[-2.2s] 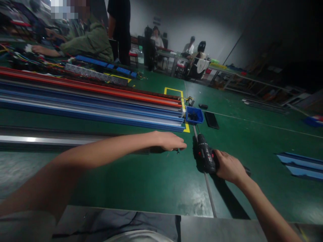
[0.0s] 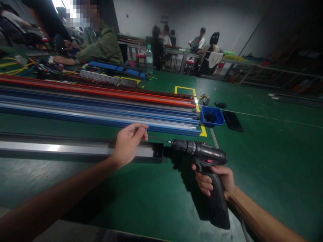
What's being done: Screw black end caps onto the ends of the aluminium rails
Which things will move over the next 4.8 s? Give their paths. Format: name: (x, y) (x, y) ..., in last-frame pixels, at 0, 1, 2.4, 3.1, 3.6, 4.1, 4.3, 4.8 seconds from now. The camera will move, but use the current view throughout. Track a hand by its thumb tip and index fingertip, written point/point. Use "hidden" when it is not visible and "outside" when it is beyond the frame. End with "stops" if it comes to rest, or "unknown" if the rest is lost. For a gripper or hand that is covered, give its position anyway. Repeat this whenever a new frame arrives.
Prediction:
small black screw: (149, 136) (150, 135) (150, 136) (151, 137) (153, 140) (151, 141) stops
left hand: (147, 129)/(147, 128) (149, 132)/(150, 131) (149, 135)/(150, 132) (150, 137)/(151, 134) (152, 140)/(152, 135) (150, 138)/(149, 134) (150, 138)/(150, 134) (151, 140)/(149, 137)
right hand: (212, 168)/(194, 168) (210, 170)/(194, 169) (209, 170)/(195, 169) (209, 170)/(195, 170) (209, 172)/(194, 171) (208, 175)/(198, 173) (207, 174)/(199, 173) (210, 179)/(193, 171)

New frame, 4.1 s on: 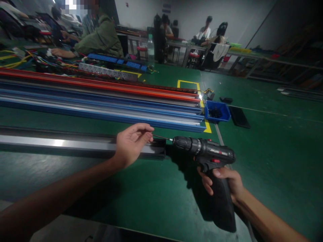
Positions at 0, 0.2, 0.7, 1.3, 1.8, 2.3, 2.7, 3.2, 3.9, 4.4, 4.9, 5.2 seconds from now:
black cordless drill: (212, 159) (213, 159) (213, 162) (214, 163) (227, 153) (232, 150) (228, 146) (221, 143) (218, 147) (218, 146) (234, 154) (229, 159)
small black screw: (153, 136) (153, 137) (153, 138) (154, 139) (175, 111) (178, 105) (179, 107) (173, 112) (169, 116) (167, 119) (166, 127) (167, 138)
left hand: (152, 134)/(152, 129) (152, 134)/(152, 130) (154, 135)/(151, 132) (157, 143)/(150, 129) (155, 139)/(161, 119) (168, 164)/(164, 149) (169, 161)/(163, 151) (168, 159)/(163, 150) (167, 160)/(169, 144) (165, 158)/(165, 142) (164, 138)/(166, 131) (169, 129)/(167, 133)
right hand: (214, 173)/(203, 171) (213, 172)/(204, 170) (216, 177)/(198, 168) (218, 175)/(203, 176) (235, 167)/(218, 163) (236, 164)/(219, 158) (232, 158)/(216, 153) (223, 155)/(210, 152) (220, 157)/(206, 154) (219, 158)/(208, 153) (237, 169)/(221, 163) (235, 176)/(218, 170)

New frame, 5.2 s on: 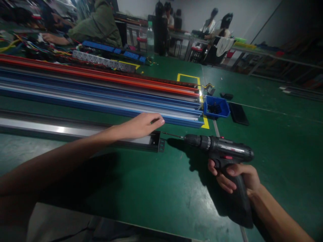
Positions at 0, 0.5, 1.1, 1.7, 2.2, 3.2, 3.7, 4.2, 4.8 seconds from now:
black cordless drill: (226, 155) (232, 153) (224, 156) (223, 158) (222, 158) (220, 159) stops
small black screw: (163, 132) (167, 131) (163, 146) (162, 149) (162, 149) hidden hidden hidden hidden
left hand: (165, 123)/(163, 127) (165, 133)/(158, 138) (161, 132)/(156, 138) (162, 131)/(157, 136) (162, 131)/(156, 135) (154, 152)/(158, 142) stops
right hand: (230, 172)/(213, 166) (237, 169)/(219, 163) (232, 175)/(216, 172) (231, 176)/(215, 174) (230, 178)/(215, 176) unknown

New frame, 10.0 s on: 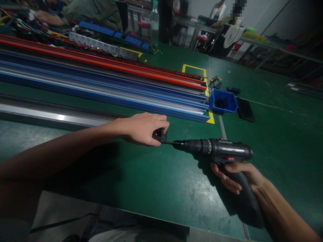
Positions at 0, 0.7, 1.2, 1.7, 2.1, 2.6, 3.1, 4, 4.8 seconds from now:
left hand: (159, 143)/(162, 135) (159, 143)/(162, 135) (168, 128)/(164, 134) stops

